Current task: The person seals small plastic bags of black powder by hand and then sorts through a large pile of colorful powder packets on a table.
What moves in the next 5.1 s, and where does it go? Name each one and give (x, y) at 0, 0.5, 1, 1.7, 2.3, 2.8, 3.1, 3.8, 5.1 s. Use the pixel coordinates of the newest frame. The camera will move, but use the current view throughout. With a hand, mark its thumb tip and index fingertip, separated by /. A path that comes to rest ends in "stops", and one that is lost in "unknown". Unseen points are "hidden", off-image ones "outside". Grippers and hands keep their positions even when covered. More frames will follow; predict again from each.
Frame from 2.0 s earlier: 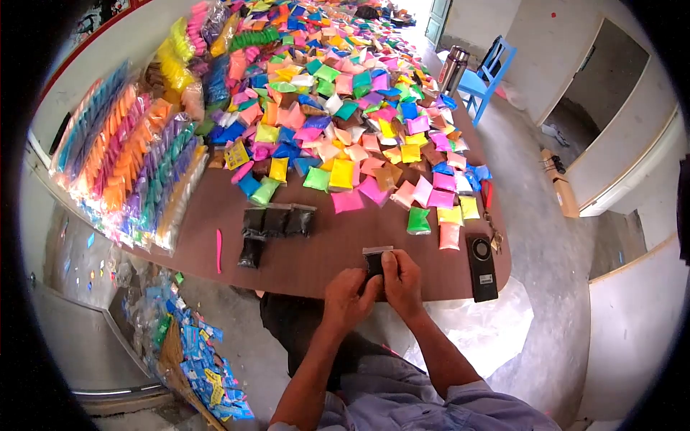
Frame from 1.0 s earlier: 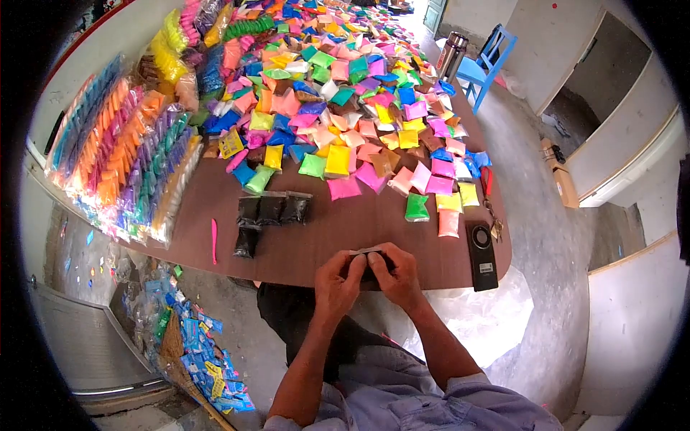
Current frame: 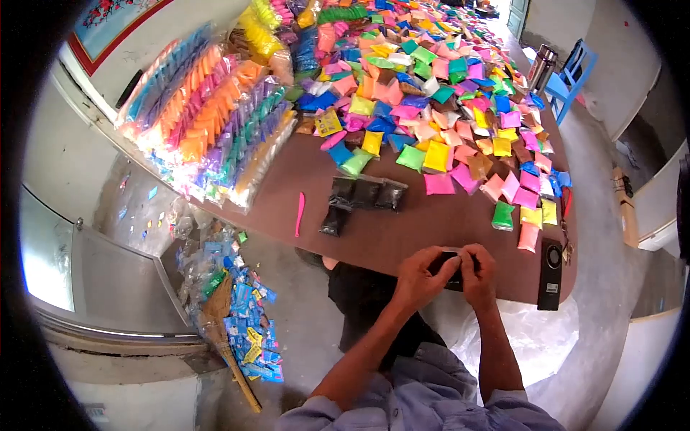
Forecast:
small clear bag of black powder: (451, 270) (457, 268) (453, 263) (468, 247) (453, 262) (451, 267) (450, 266) (450, 266) (455, 256)
right hand: (464, 253)/(462, 254) (470, 250)/(467, 251) (466, 249)/(466, 248) (468, 249)/(471, 241) (460, 252)/(460, 250) (459, 255)/(458, 254) (461, 254)/(460, 253) stops

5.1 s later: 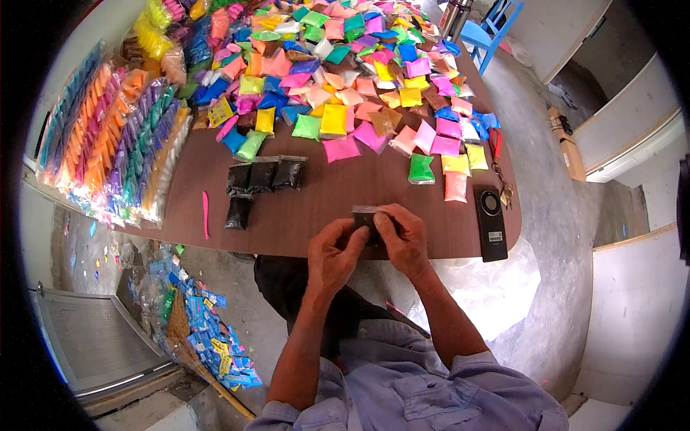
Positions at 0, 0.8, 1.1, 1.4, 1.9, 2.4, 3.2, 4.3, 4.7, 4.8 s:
small clear bag of black powder: (369, 224) (372, 217) (371, 216) (373, 213) (368, 221) (367, 227) (366, 237) (344, 183) stops
left hand: (363, 230)/(362, 224) (365, 235)/(362, 221) (365, 235)/(360, 220) (361, 233)/(358, 219) (361, 232)/(360, 220) (360, 231)/(359, 220) (358, 229)/(359, 225) (338, 176)/(339, 180) stops
right hand: (380, 215)/(375, 214) (377, 216)/(377, 206) (376, 220)/(375, 207) (377, 216)/(377, 204) (375, 223)/(371, 213) (373, 225)/(371, 218) (370, 226)/(370, 221) (348, 168)/(348, 167) stops

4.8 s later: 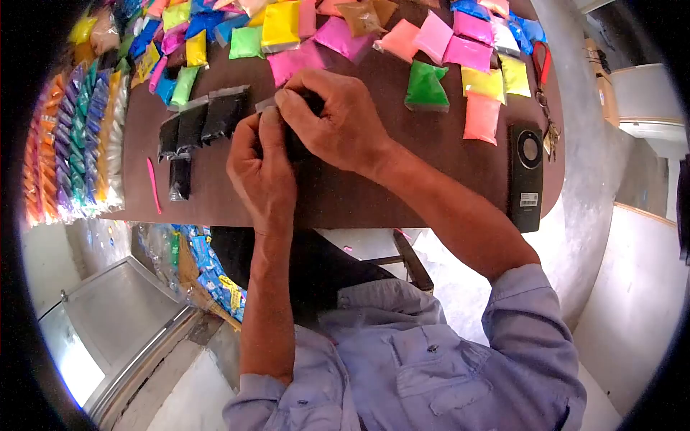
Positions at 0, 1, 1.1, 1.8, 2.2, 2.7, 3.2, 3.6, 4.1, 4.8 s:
small clear bag of black powder: (291, 123) (285, 123) (285, 122) (281, 108) (282, 110) (284, 104) (284, 98) (283, 97) (282, 101) (286, 116)
left hand: (269, 110)/(278, 117) (265, 114)/(278, 122) (265, 114)/(280, 117) (270, 115)/(284, 130) (267, 115)/(282, 118) (273, 117)/(283, 122) (281, 111)/(287, 114) (274, 113)/(287, 120) (275, 114)/(286, 113) (265, 115)/(282, 116)
right hand: (282, 98)/(292, 98) (275, 103)/(288, 106) (275, 101)/(289, 105) (278, 91)/(286, 89) (276, 98)/(291, 98) (275, 97)/(292, 90) (282, 93)/(290, 69) (282, 93)/(290, 80) (283, 84)/(287, 85) (284, 95)/(285, 95)

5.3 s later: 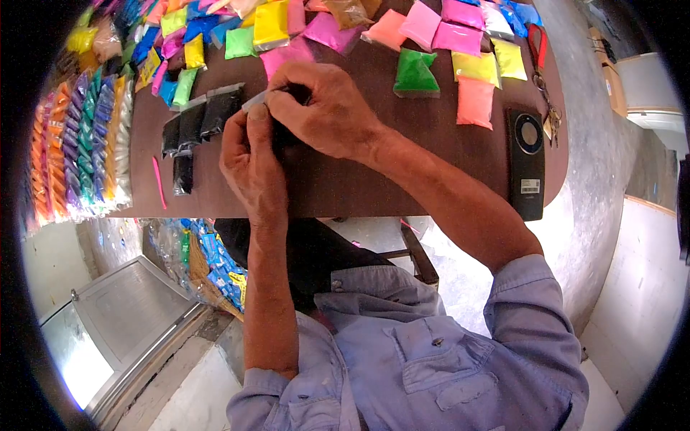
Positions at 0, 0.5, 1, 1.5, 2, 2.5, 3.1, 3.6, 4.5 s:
small clear bag of black powder: (278, 119) (276, 123) (271, 122) (276, 123) (279, 120) (299, 176) (292, 173) (293, 165) (294, 153)
left hand: (255, 109)/(265, 106) (254, 110)/(267, 108) (242, 113)/(259, 113) (250, 112)/(262, 111) (262, 111)/(271, 114) (282, 158)/(286, 156) (265, 160)/(275, 153) (285, 164)/(289, 158) (295, 168)/(293, 154)
right hand: (276, 97)/(280, 96) (271, 98)/(275, 97) (268, 101)/(280, 99) (270, 103)/(281, 102) (278, 101)/(282, 98) (299, 155)/(305, 149) (300, 149)/(310, 149) (298, 149)/(307, 149) (301, 148)/(306, 134)

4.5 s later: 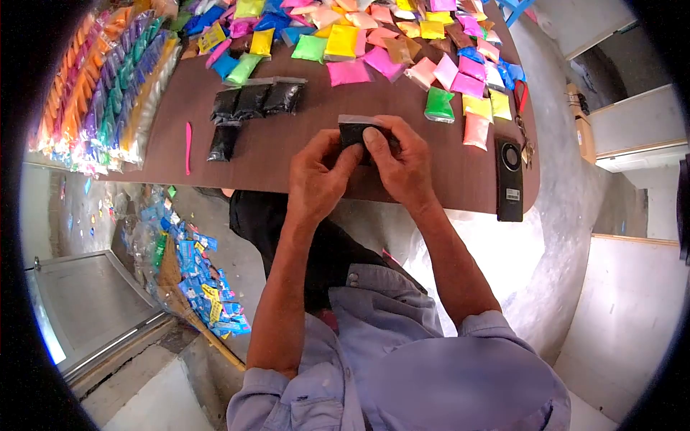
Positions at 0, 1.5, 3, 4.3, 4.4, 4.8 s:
small clear bag of black powder: (359, 137) (366, 126) (358, 144) (355, 158) stops
left hand: (359, 148)/(355, 139) (351, 148)/(350, 132) (351, 146)/(351, 137) (347, 144)/(348, 141) stops
right hand: (370, 132)/(369, 126) (372, 132)/(373, 118) (370, 138)/(367, 132) (363, 143)/(364, 139) stops

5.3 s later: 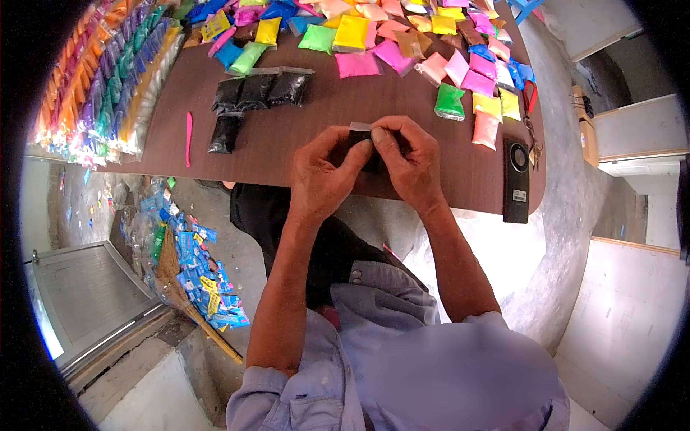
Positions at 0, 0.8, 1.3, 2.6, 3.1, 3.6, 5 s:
small clear bag of black powder: (365, 147) (363, 139) (364, 135) (368, 124) (371, 120) (369, 125) (366, 146)
right hand: (378, 132)/(376, 129) (374, 135)/(373, 127) (377, 132)/(377, 119) (377, 133)/(378, 115) (377, 132)/(381, 110) (378, 134)/(379, 116) (374, 139)/(371, 133)

